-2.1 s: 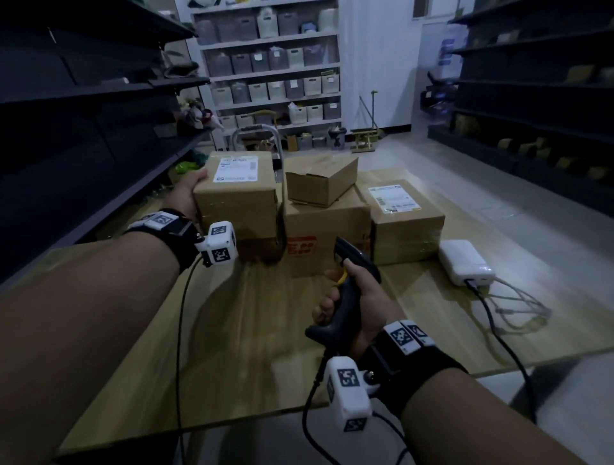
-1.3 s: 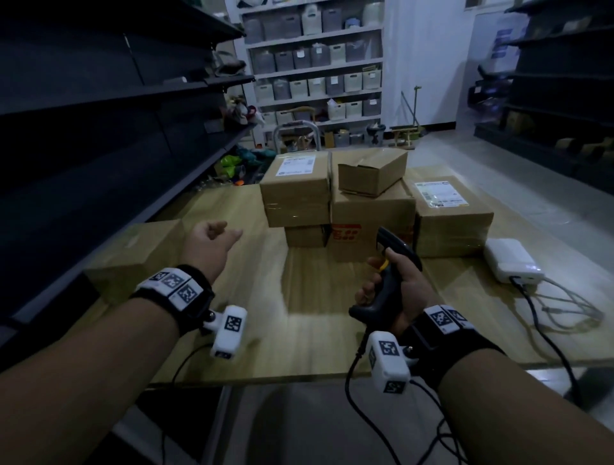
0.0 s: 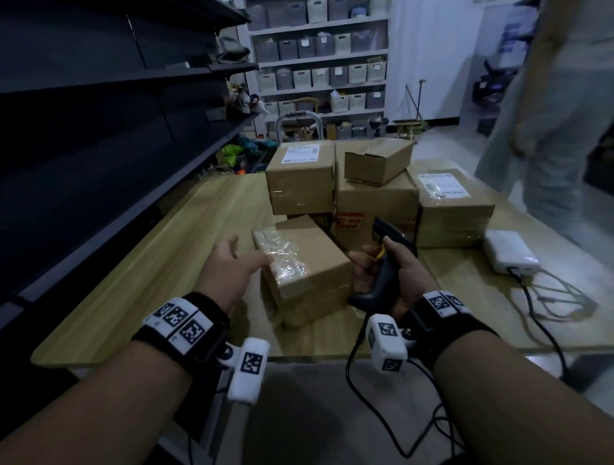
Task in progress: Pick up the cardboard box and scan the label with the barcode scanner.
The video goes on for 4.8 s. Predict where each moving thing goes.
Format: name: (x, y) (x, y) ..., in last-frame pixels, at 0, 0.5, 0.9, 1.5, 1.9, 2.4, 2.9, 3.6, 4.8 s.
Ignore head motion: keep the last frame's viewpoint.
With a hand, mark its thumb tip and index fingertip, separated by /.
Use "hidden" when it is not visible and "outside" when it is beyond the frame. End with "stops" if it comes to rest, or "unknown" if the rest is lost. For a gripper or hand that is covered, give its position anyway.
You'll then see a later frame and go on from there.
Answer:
black barcode scanner: (387, 266) (380, 266) (380, 268) (380, 271) (383, 278) (378, 278) (375, 273) (395, 268) (380, 255)
taped box with yellow-white label: (301, 269) (305, 255) (302, 254) (304, 242) (322, 251) (315, 250) (305, 248) (294, 241) (288, 240)
left hand: (271, 253)/(240, 235) (284, 237)/(251, 228) (266, 243)/(292, 247) (272, 249)/(292, 253) (280, 258)/(294, 259) (285, 267)/(290, 254) (281, 263)/(281, 251) (283, 263)/(262, 246) (280, 261)/(257, 243)
right hand: (380, 237)/(365, 251) (372, 238)/(354, 255) (370, 239)/(354, 256) (371, 241)/(348, 256) (374, 243)/(344, 260) (359, 251)/(344, 261) (357, 248)/(344, 260) (375, 246)/(375, 259) (352, 273)/(356, 275)

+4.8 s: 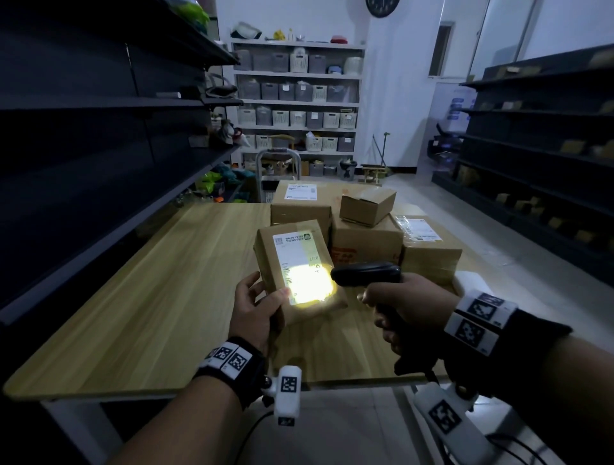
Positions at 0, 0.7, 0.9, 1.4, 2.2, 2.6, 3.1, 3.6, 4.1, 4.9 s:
black barcode scanner: (384, 288) (378, 280) (379, 280) (374, 272) (357, 280) (361, 274) (365, 272) (363, 272) (396, 306) (397, 304)
taped box with yellow-white label: (300, 271) (300, 273) (300, 272) (302, 272) (299, 270) (303, 269) (305, 270) (303, 269) (298, 270) (236, 261)
left hand: (287, 290)/(262, 273) (291, 290)/(265, 271) (291, 290)/(265, 273) (290, 289)/(267, 274) (292, 286)/(267, 272) (287, 286)/(267, 271) (291, 287)/(273, 274) (285, 286)/(268, 273) (276, 284)/(266, 276) (220, 243)/(222, 257)
right hand: (360, 303)/(361, 305) (352, 299)/(352, 299) (351, 300)/(359, 300) (351, 288)/(353, 290) (333, 298)/(339, 301) (338, 291)/(339, 295) (345, 287)/(352, 291) (341, 284)/(345, 291) (394, 280)/(388, 296) (393, 277)/(386, 292)

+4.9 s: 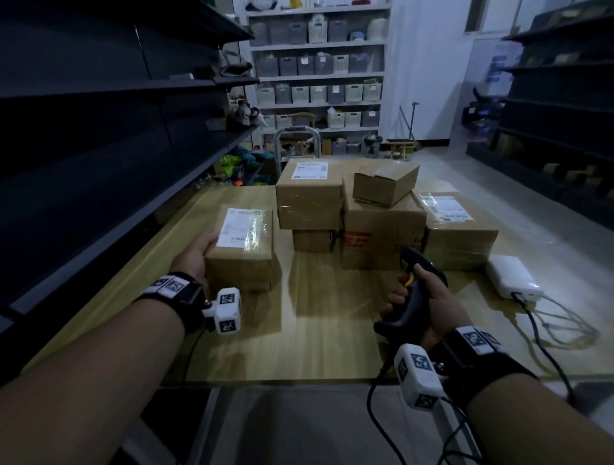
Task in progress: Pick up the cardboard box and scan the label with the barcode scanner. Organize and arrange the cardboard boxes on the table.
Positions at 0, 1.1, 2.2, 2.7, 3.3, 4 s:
black barcode scanner: (415, 295) (503, 280) (567, 280) stops
left hand: (222, 230)/(227, 243) (397, 280)/(397, 288) (392, 269)/(401, 276) (396, 279)/(397, 284) (272, 279)/(274, 281) (266, 293)/(268, 295)
right hand: (413, 264)/(404, 281) (495, 252)/(485, 272) (557, 270)/(591, 291) (606, 213)/outside (410, 244)/(397, 264) (394, 267)/(377, 284)

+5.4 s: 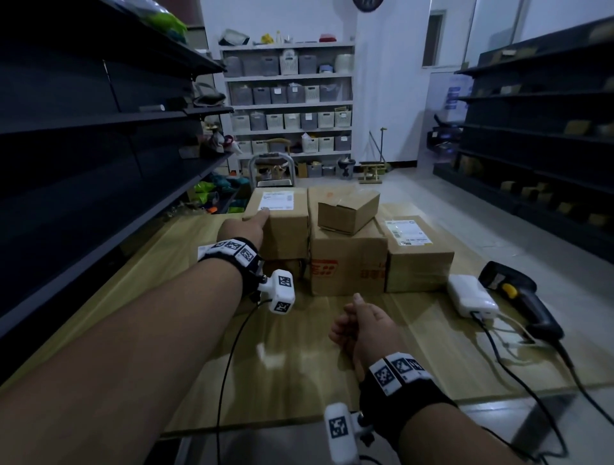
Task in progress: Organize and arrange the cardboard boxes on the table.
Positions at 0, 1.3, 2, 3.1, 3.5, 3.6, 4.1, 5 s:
cardboard box with white label: (279, 221) (128, 236) (112, 296) (119, 290) (118, 289) (113, 285) stops
taped box with yellow-white label: (203, 252) (203, 252) (193, 284) (172, 286) (175, 285) (184, 282) stops
left hand: (267, 205)/(247, 226) (75, 238)/(86, 255) (70, 292)/(72, 312) (84, 287)/(88, 302) (74, 286)/(85, 300) (61, 282)/(74, 294) (160, 245)/(154, 240) (240, 242)/(250, 256)
right hand: (354, 297)/(345, 311) (274, 260)/(271, 278) (222, 271)/(230, 271) (174, 319)/(179, 279) (169, 322)/(178, 274) (163, 323)/(173, 268) (279, 242)/(283, 249) (315, 247)/(305, 254)

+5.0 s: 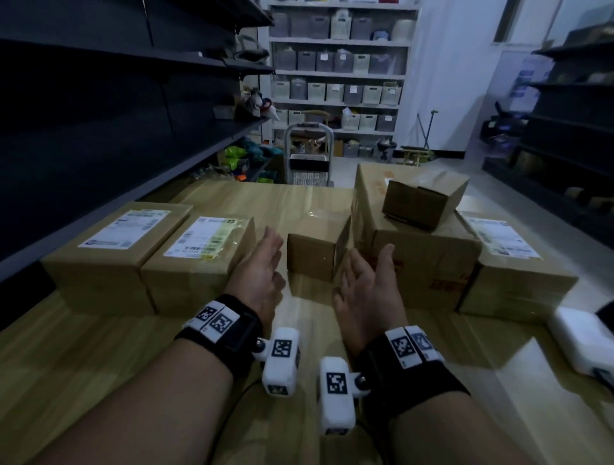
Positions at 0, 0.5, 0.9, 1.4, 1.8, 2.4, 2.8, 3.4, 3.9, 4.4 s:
small labeled cardboard box: (318, 245) (315, 244) (303, 245) (307, 252) (307, 275) (280, 271) (269, 271) stops
left hand: (276, 220)/(283, 237) (285, 232)/(294, 241) (293, 243)/(299, 251) (290, 228)/(296, 238) (285, 237)/(297, 255) (195, 256)/(199, 256) (195, 256)/(198, 257) (306, 228)/(309, 207) (515, 286)/(494, 270) (507, 287)/(467, 253)
right hand: (389, 245)/(355, 246) (380, 245)/(345, 243) (378, 238)/(349, 238) (366, 248)/(339, 247) (350, 269)/(343, 267) (281, 275)/(287, 252) (264, 278)/(270, 252) (380, 237)/(381, 233) (609, 237)/(584, 250) (602, 244)/(567, 263)

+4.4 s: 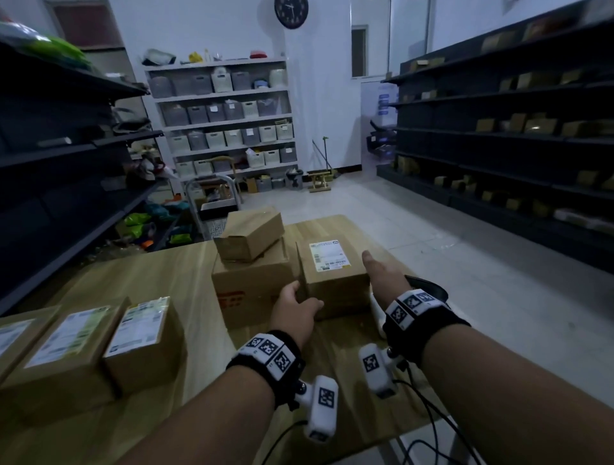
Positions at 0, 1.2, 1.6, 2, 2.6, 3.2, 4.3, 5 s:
wide labeled cardboard box: (334, 274) (241, 387) (171, 429) outside outside outside stops
small plain cardboard box: (249, 235) (249, 235) (249, 235) (249, 235) (249, 235) (249, 235) (249, 235) (224, 241)
left hand: (318, 296)/(298, 277) (171, 374)/(178, 369) (71, 430)/(70, 416) outside outside outside (192, 281)/(166, 263) (219, 247)/(196, 244)
right hand: (365, 250)/(363, 264) (266, 359)/(308, 316) (190, 412)/(235, 359) outside/(127, 406) outside/(10, 440) outside/(41, 421) (277, 259)/(269, 274) (316, 279)/(292, 289)

